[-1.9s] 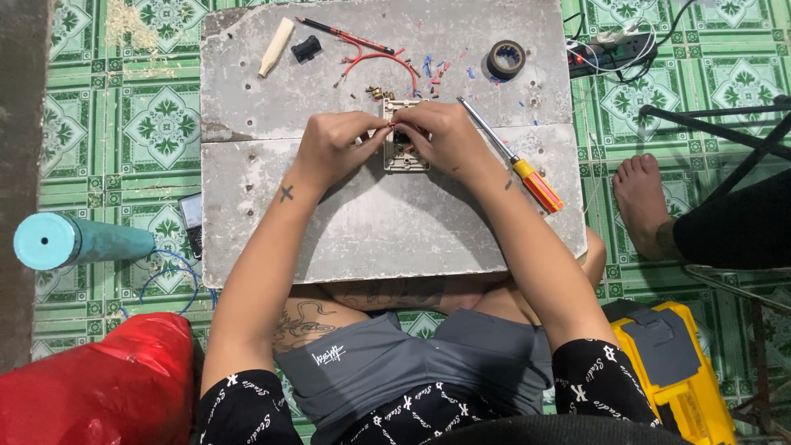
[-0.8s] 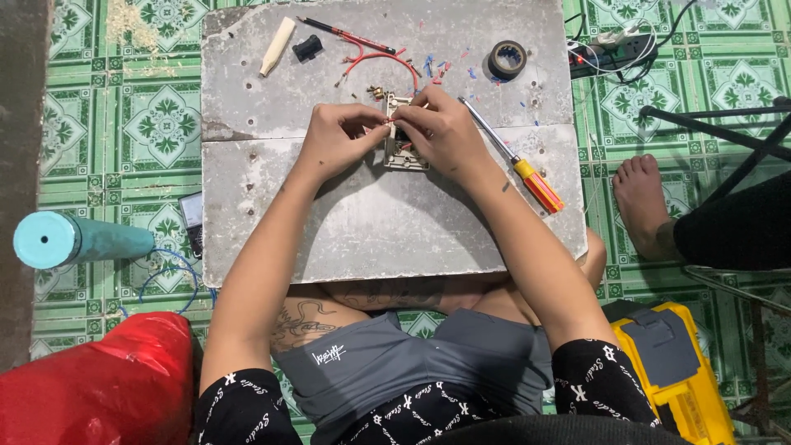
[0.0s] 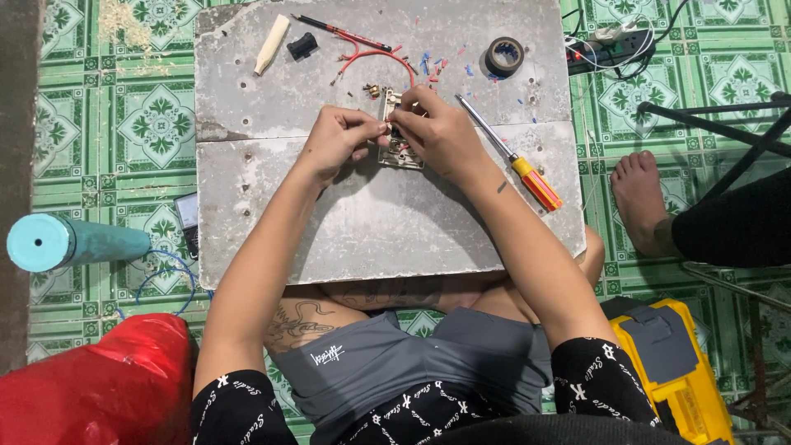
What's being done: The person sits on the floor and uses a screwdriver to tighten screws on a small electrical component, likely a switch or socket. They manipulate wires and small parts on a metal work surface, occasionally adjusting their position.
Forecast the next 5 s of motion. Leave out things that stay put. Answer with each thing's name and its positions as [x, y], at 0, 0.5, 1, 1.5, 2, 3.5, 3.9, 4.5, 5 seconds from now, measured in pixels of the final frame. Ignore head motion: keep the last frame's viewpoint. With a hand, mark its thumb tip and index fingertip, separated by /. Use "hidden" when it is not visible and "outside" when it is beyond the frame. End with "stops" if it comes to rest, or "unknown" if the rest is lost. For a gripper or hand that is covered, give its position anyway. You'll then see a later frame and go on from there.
left hand: [386, 126]/[389, 131] [376, 129]/[388, 117] [386, 122]/[391, 114] [387, 117]/[394, 115] [386, 117]/[394, 114] [384, 129]/[388, 123] [383, 128]/[389, 115] [388, 120]/[396, 114] [392, 119]/[396, 120]

